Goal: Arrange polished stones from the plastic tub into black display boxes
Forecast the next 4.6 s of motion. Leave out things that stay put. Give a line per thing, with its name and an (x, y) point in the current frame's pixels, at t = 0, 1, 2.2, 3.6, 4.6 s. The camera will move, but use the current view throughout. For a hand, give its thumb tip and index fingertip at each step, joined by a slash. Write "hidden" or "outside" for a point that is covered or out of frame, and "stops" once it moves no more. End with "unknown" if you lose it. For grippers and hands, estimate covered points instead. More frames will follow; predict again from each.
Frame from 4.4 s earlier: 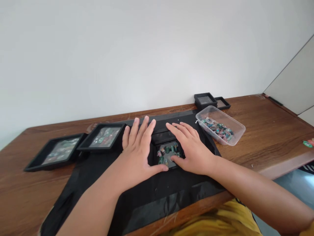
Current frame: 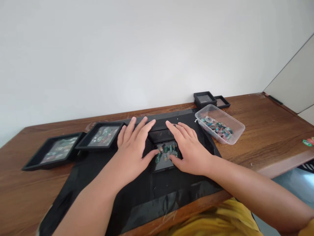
left hand: (154, 144)/(155, 121) (154, 154)/(153, 122) (160, 153)/(152, 121) (159, 150)/(151, 121) (160, 161)/(164, 157)

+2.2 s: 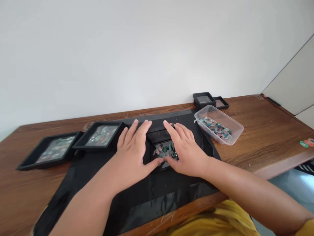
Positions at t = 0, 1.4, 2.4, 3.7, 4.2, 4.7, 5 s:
left hand: (159, 154)/(151, 121) (158, 150)/(150, 121) (159, 162)/(163, 157) (162, 163)/(160, 168) (160, 170)/(167, 165) (162, 169)/(167, 165) (161, 171)/(163, 166)

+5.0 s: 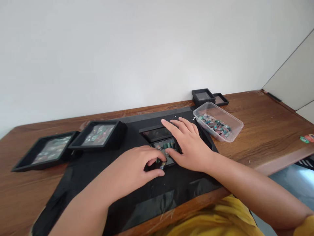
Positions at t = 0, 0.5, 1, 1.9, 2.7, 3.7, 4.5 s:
left hand: (161, 169)/(162, 164) (162, 157)/(157, 155) (162, 157)/(157, 152) (160, 151)/(160, 154) (159, 153)/(155, 155) (159, 150)/(156, 144) (164, 150)/(161, 145)

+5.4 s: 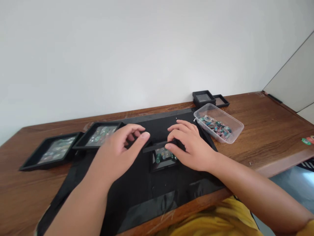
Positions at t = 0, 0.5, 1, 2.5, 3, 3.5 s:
black display box: (163, 155) (162, 157) (163, 158) hidden hidden (107, 128)
bunch of polished stones: (165, 155) (163, 156) (163, 156) hidden hidden (106, 130)
left hand: (147, 133)/(144, 134) (161, 166)/(158, 131) (164, 171)/(163, 135) unknown
right hand: (166, 146)/(168, 145) (171, 172)/(175, 168) (171, 172)/(174, 168) (164, 159)/(164, 117) (163, 160)/(157, 131) (163, 161)/(157, 135)

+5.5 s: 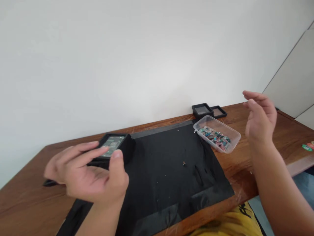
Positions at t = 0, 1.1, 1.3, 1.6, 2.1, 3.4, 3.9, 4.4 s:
black display box: (218, 112) (216, 113) (219, 114) (224, 110) (237, 93) (169, 152) (167, 153) (172, 152)
left hand: (121, 152)/(111, 140) (182, 157)/(186, 158) (183, 157)/(187, 156) (185, 157)/(185, 156) (182, 153)/(183, 159) (175, 172)/(186, 136) (181, 165)/(186, 141) (183, 160)/(180, 149)
right hand: (246, 103)/(242, 96) (215, 120)/(219, 117) (219, 119)/(222, 119) (223, 116)/(226, 118) (234, 103)/(233, 107) (185, 157)/(186, 154) (180, 173)/(180, 159) (178, 166)/(183, 169)

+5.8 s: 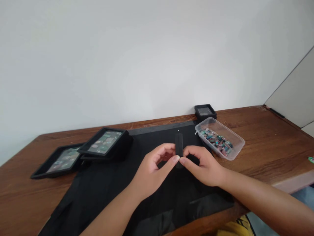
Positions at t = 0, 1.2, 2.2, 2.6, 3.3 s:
black display box: (179, 149) (181, 146) (170, 147) (164, 153) (167, 154)
left hand: (178, 155)/(178, 150) (169, 151)/(172, 147) (152, 139)/(155, 135) (156, 141)/(160, 139) (160, 144)/(163, 141)
right hand: (180, 159)/(186, 164) (184, 157)/(190, 160) (178, 164)/(178, 165) (180, 167)/(192, 174) (212, 138)/(206, 133)

